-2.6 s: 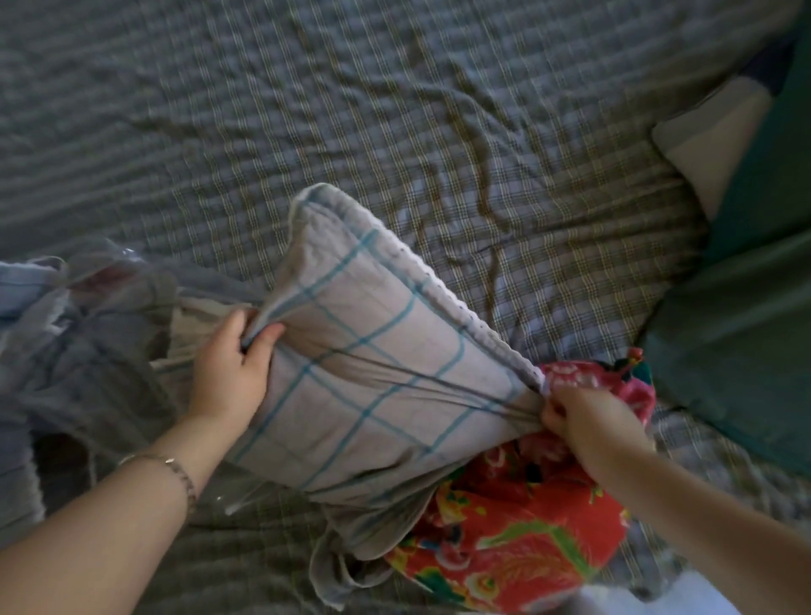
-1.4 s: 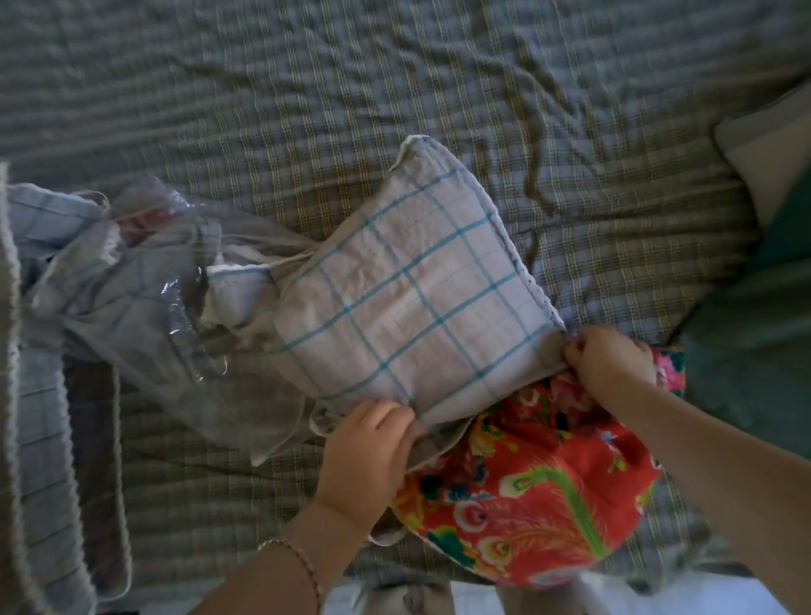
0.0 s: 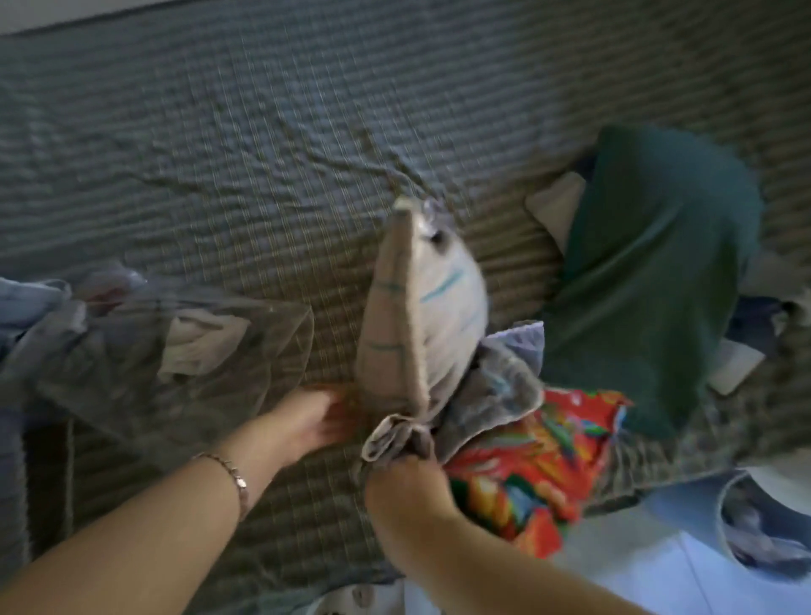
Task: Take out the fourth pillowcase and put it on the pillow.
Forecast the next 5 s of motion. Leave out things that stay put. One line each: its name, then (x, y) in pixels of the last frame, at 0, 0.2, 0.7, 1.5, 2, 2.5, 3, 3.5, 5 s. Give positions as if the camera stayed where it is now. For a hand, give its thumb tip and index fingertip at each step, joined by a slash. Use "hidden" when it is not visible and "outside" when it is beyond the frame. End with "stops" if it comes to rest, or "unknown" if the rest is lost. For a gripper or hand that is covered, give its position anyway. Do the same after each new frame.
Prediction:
grey checked pillowcase: (424, 330) (371, 365) (356, 376) (385, 370) (384, 369) (386, 363) (363, 369) (383, 381) (375, 276)
red floral pillow: (532, 463) (531, 474) (406, 427) stops
left hand: (354, 393)/(357, 390) (308, 368)/(293, 375) (309, 373)/(305, 381) (364, 284)/(345, 299) (320, 291)/(317, 302) (371, 356)/(360, 349) (392, 480)/(390, 489) (348, 447)/(335, 481) (339, 368)/(335, 352)
right hand: (381, 479)/(374, 458) (360, 505)/(363, 502) (396, 351)/(391, 331) (437, 342)/(436, 336) (459, 326)/(457, 338) (467, 358)/(475, 360) (448, 439)/(464, 436) (558, 503)/(576, 503) (480, 384)/(483, 364)

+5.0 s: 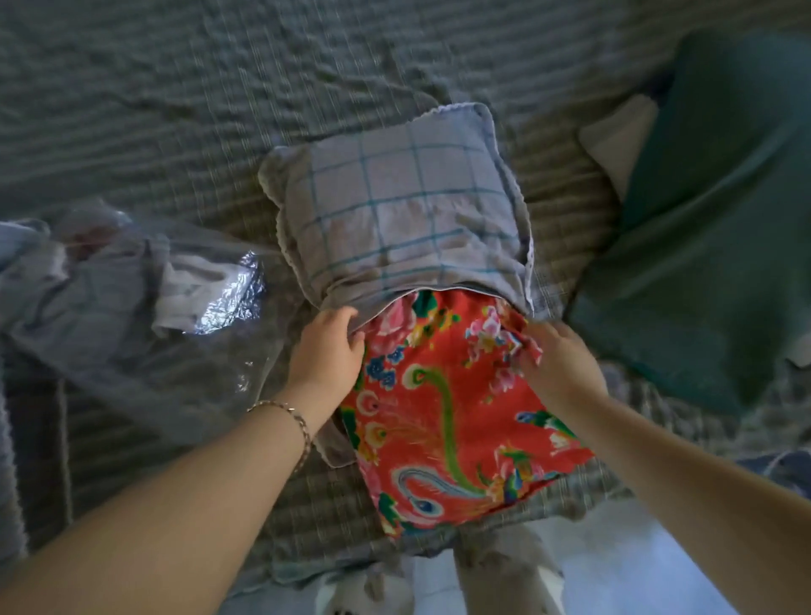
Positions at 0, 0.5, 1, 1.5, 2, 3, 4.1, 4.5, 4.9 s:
grey checked pillowcase: (403, 216) (405, 221) (412, 249) (418, 276) (419, 259) (395, 235) (401, 186) (396, 183) (420, 231)
red floral pillow: (450, 399) (450, 399) (450, 399) (450, 399) (471, 443) (480, 435) (520, 262) (471, 285) (465, 360)
left hand: (360, 325)/(354, 306) (420, 332)/(414, 347) (329, 375)/(315, 360) (338, 427)/(329, 418) (417, 434)/(433, 441) (393, 390)/(397, 379) (358, 422)/(370, 369) (495, 515)/(506, 478) (429, 468)/(421, 457)
right hand: (523, 347)/(526, 324) (469, 284)/(466, 265) (568, 337)/(554, 325) (573, 389)/(572, 382) (457, 485)/(526, 417) (487, 343)/(477, 306) (582, 191)/(582, 124) (521, 218)/(522, 164) (507, 368)/(501, 329)

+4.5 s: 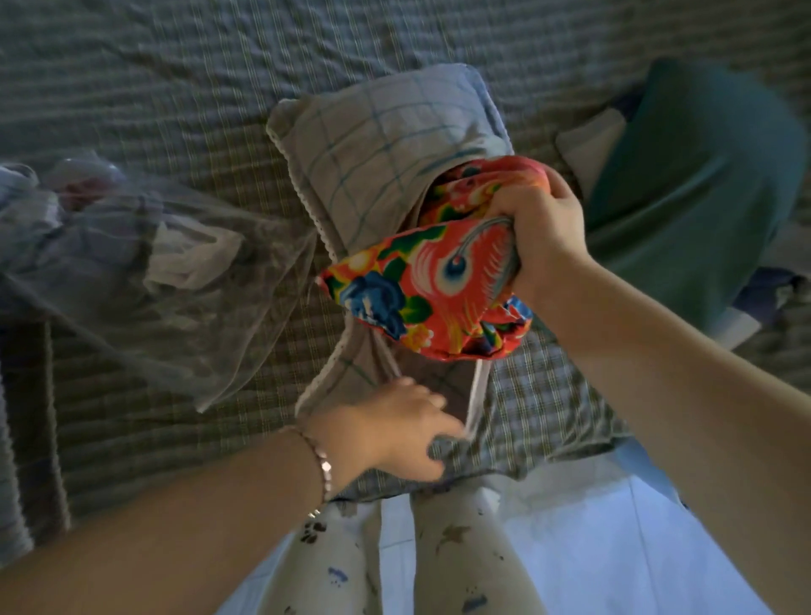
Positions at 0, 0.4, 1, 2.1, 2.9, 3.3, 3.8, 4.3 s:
grey checked pillowcase: (387, 171) (405, 216) (395, 212) (437, 219) (430, 216) (421, 236) (415, 242) (413, 244)
red floral pillow: (444, 266) (435, 334) (431, 317) (413, 319) (433, 340) (408, 349) stops
left hand: (446, 457)/(459, 430) (396, 421)/(389, 412) (321, 417)/(339, 424) (492, 369)/(508, 363) (506, 354)/(509, 366) (396, 368)/(380, 357) (361, 344)/(358, 339) (343, 351)/(350, 348)
right hand: (488, 214)/(493, 170) (470, 342)/(468, 309) (356, 403)/(366, 415) (534, 417)/(534, 408) (550, 355)/(543, 359) (516, 318)/(516, 332) (410, 333)/(410, 323) (350, 342)/(348, 351)

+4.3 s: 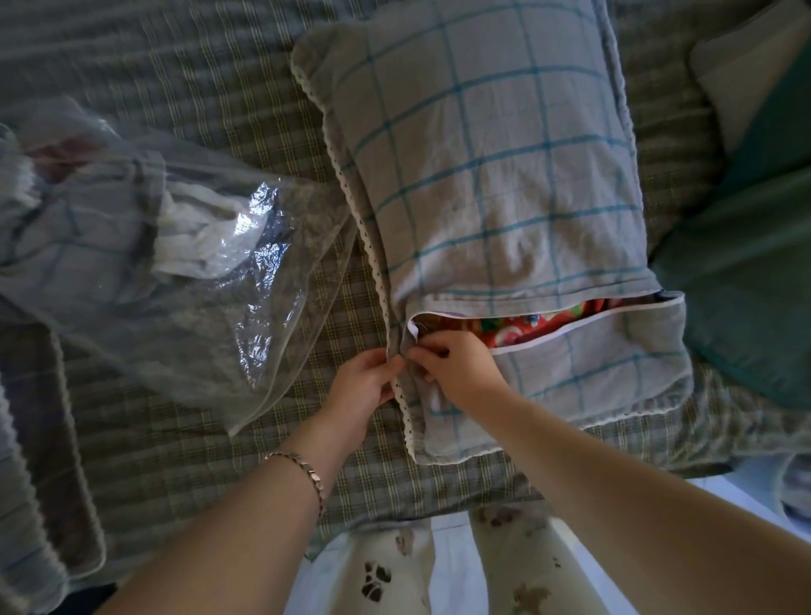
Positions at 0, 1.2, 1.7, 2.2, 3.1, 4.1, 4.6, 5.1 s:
grey checked pillowcase: (494, 216) (464, 221) (513, 242) hidden hidden outside outside outside
left hand: (401, 357)/(410, 354) (459, 342)/(437, 358) (348, 211)/(318, 236) unknown
right hand: (410, 346)/(408, 358) (641, 312)/(628, 340) outside unknown

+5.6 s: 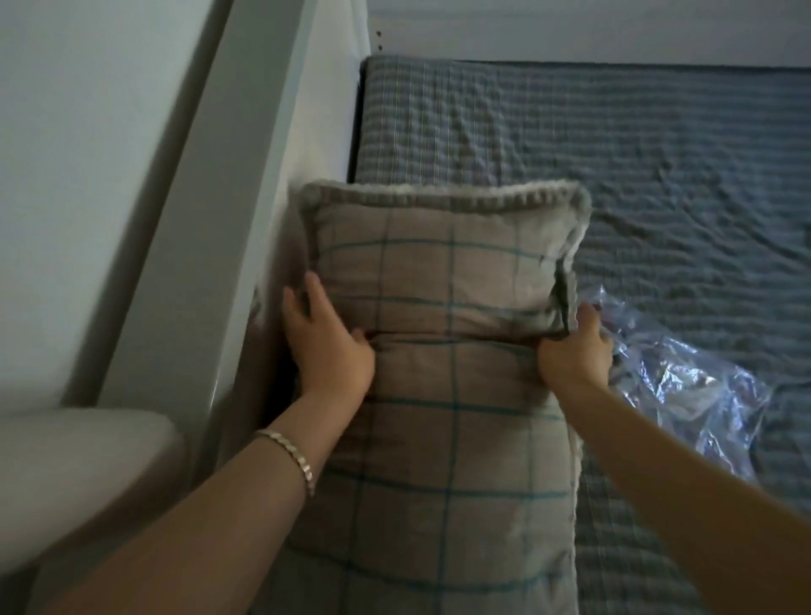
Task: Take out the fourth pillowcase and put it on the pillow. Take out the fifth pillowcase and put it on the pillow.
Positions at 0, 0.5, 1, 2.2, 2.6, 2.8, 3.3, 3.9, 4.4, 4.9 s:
grey checked pillowcase: (444, 406) (429, 398) (421, 441) (484, 280) stops
clear plastic bag: (678, 393) (678, 393) (678, 393) (678, 393) (680, 403) (704, 395) (728, 403) outside outside outside
grey checked pillowcase: (659, 380) (659, 380) (659, 380) (659, 380) (659, 380) (659, 380) (663, 375) outside hidden hidden
left hand: (359, 318)/(311, 269) (418, 298)/(410, 257) (419, 376)/(404, 340) (776, 552)/(765, 533) (808, 535)/(756, 450) (777, 434)/(764, 423) (791, 377)/outside outside unknown
right hand: (534, 329)/(567, 300) (417, 287)/(432, 247) (419, 403)/(444, 354) outside (778, 488)/(769, 477) outside (706, 414)/(694, 396) outside unknown

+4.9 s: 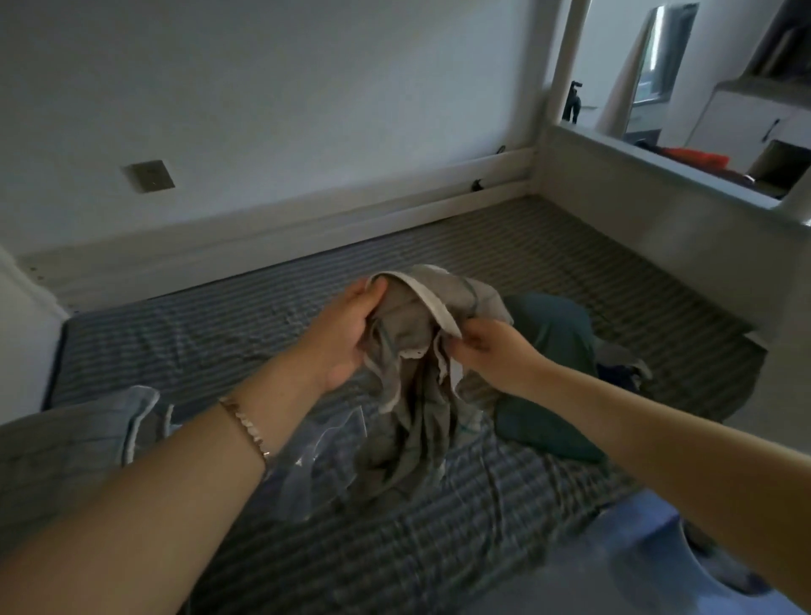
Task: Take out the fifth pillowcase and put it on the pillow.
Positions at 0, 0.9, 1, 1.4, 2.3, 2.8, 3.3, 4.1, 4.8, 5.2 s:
grey checked pillowcase: (418, 374) (489, 430) (479, 435) (496, 405) (407, 394) (446, 387) (456, 385) (456, 349) (467, 397) (470, 391)
left hand: (386, 279)/(406, 283) (469, 498)/(425, 501) (482, 453)/(466, 489) (461, 398)/(452, 401) (414, 335)/(409, 347) (410, 336)/(416, 339) (414, 339)/(420, 335) (390, 316)/(399, 288) (454, 375)/(450, 350) (457, 370)/(449, 346)
right hand: (444, 344)/(465, 362) (555, 384)/(541, 388) (542, 369)/(526, 371) (529, 352)/(532, 359) (434, 390)/(449, 377) (450, 344)/(468, 346) (533, 344)/(523, 328) (499, 391)/(489, 384) (515, 354)/(559, 345) (557, 354)/(556, 353)

